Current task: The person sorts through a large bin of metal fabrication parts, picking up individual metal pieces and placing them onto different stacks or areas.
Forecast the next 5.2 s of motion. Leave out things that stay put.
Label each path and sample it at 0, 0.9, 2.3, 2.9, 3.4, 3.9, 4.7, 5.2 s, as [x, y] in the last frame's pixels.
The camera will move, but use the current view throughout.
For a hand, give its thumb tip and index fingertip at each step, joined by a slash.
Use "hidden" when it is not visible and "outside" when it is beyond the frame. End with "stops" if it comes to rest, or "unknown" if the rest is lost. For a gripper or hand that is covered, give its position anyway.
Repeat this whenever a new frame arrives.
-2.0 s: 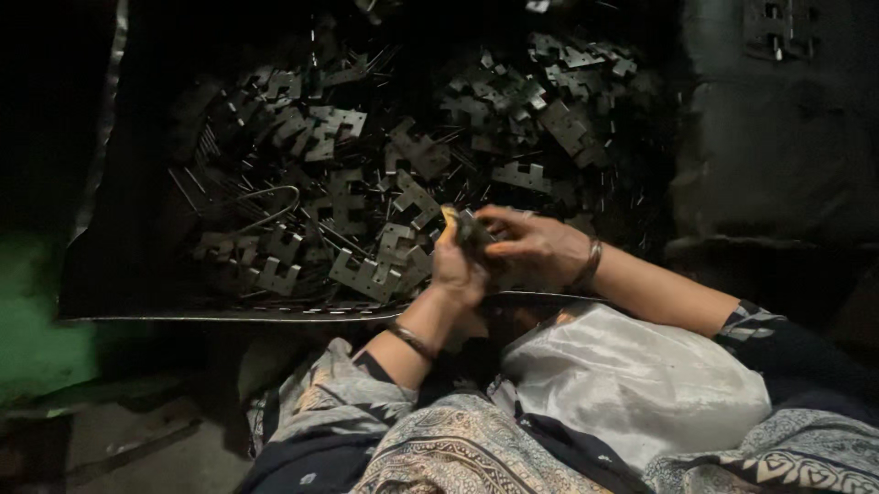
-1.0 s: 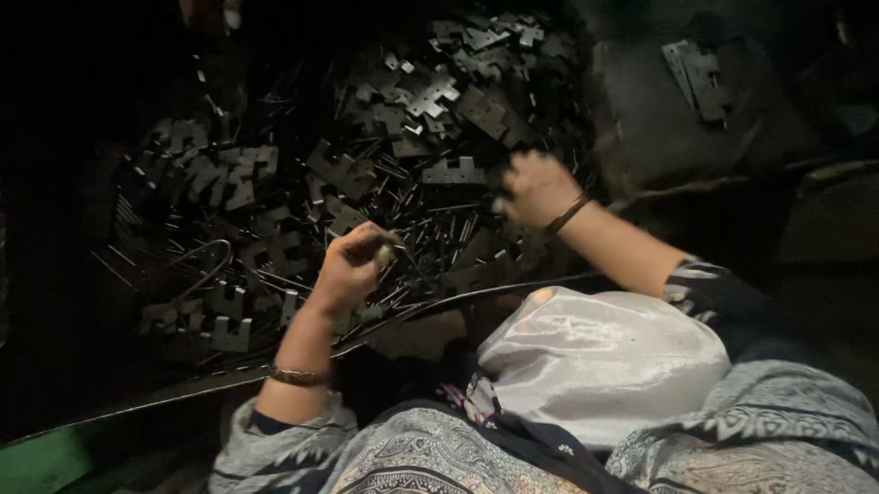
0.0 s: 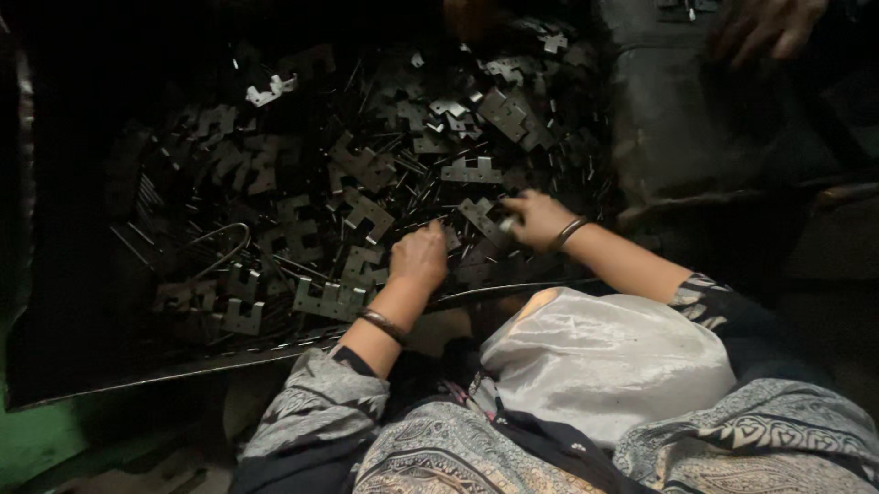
notched metal hinge leaf: [448, 239] [413, 235] [710, 85] hidden hidden hidden hidden hidden
notched metal hinge leaf: [485, 220] [436, 241] [722, 86] hidden hidden hidden hidden hidden
notched metal hinge leaf: hidden hidden [301, 182] [367, 248] [411, 234] [523, 184] [729, 94] hidden
notched metal hinge leaf: hidden hidden hidden [494, 198] [419, 216] [533, 173] [745, 94] hidden
notched metal hinge leaf: hidden hidden hidden hidden [327, 295] [307, 288] [346, 216] [420, 260]
left hand: [431, 248]/[431, 234] [388, 205]/[427, 203] [315, 250]/[293, 184] [348, 254]/[352, 242] [402, 226]/[405, 206] [348, 309]/[340, 303] [369, 223]/[358, 217] [410, 265]/[405, 259]
right hand: [511, 223]/[508, 199] [443, 243]/[423, 213] [510, 185]/[490, 165] [514, 214]/[494, 186] [443, 231]/[411, 192] [656, 99]/[671, 80] [515, 198]/[505, 184] [506, 203]/[496, 177]

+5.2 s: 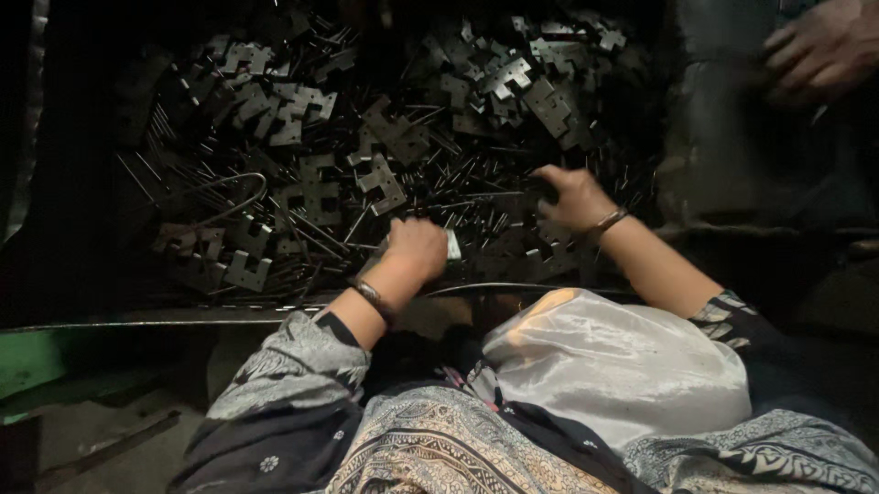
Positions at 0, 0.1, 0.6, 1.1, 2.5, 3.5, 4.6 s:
notched metal hinge leaf: [445, 244] [443, 247] [379, 189] [449, 203] [776, 159] hidden hidden
notched metal hinge leaf: [544, 191] [544, 198] [524, 194] [470, 159] [795, 161] hidden hidden
notched metal hinge leaf: [390, 251] [390, 251] [390, 251] [390, 251] [390, 208] [444, 237] hidden
notched metal hinge leaf: [378, 182] [378, 182] [378, 182] [378, 182] [378, 182] [378, 182] [388, 165]
left hand: [433, 248]/[428, 241] [423, 251]/[420, 246] [409, 199]/[414, 184] [461, 197]/[456, 163] [390, 233]/[391, 197] [427, 236]/[427, 232] [426, 219]/[414, 177]
right hand: [541, 203]/[535, 175] [546, 210]/[534, 179] [554, 204]/[541, 185] [506, 188]/[491, 145] [560, 154]/[557, 113] [495, 206]/[483, 170] [664, 122]/[681, 117]

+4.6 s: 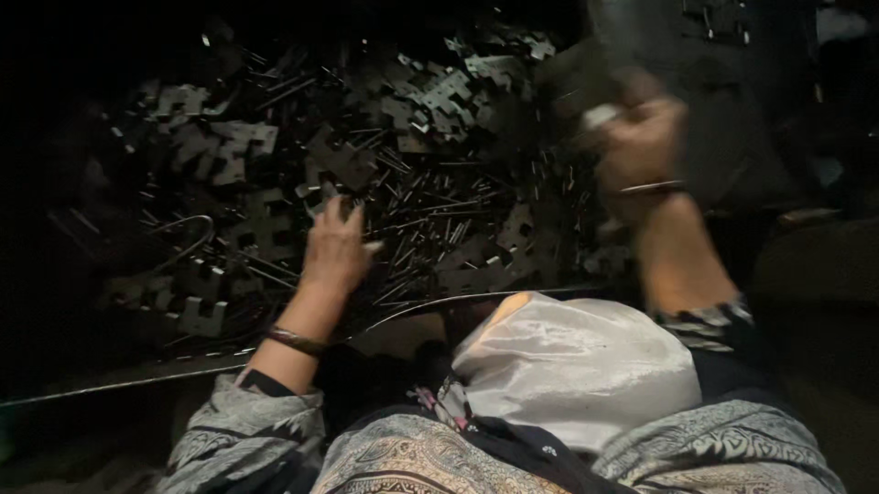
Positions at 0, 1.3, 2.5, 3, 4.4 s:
notched metal hinge leaf: [327, 203] [333, 255] [507, 153] [663, 120] hidden
left hand: [381, 246]/[363, 206] [335, 269]/[332, 230] [333, 222]/[298, 215] [303, 237]/[263, 227] [313, 267]/[321, 258]
right hand: [598, 119]/[612, 113] [518, 232]/[495, 207] [531, 171]/[520, 143] [627, 143]/[636, 120] [521, 176]/[515, 170]

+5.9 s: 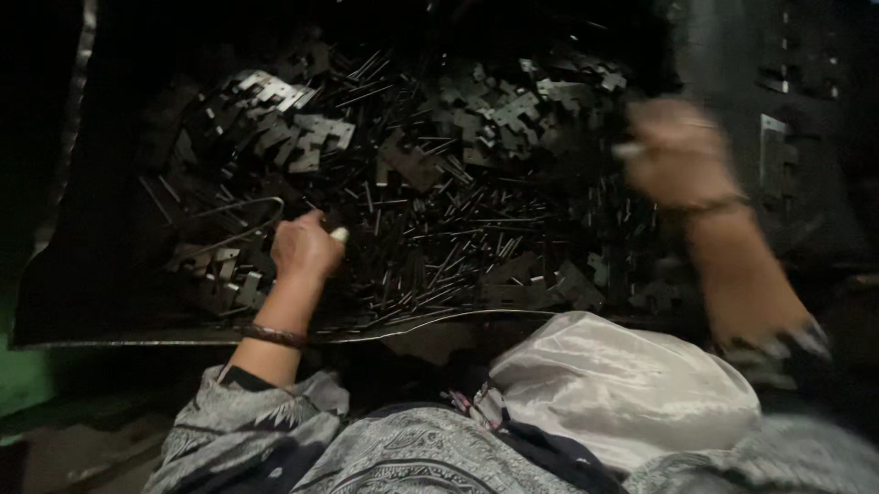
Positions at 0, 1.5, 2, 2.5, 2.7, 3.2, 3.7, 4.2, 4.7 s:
notched metal hinge leaf: hidden [417, 259] [469, 217] hidden hidden hidden [805, 179] hidden hidden
notched metal hinge leaf: hidden [520, 221] [469, 202] [542, 189] [585, 188] [698, 186] [822, 185] hidden hidden
notched metal hinge leaf: hidden hidden hidden hidden hidden [356, 261] [372, 285] [322, 244] [446, 253]
left hand: [344, 235]/[323, 217] [407, 262]/[407, 257] [440, 214]/[454, 206] [336, 225]/[315, 223] [359, 229]/[348, 227] [380, 264]/[387, 250] [358, 286]/[360, 282] [315, 219]/[326, 209] [427, 226]/[466, 229]
right hand: [637, 155]/[651, 144] [552, 236]/[536, 215] [519, 217]/[505, 178] [553, 188]/[537, 182] [602, 204]/[610, 178] [780, 190]/[798, 156] [591, 271]/[585, 242] [573, 239]/[573, 221] [468, 252]/[436, 209]

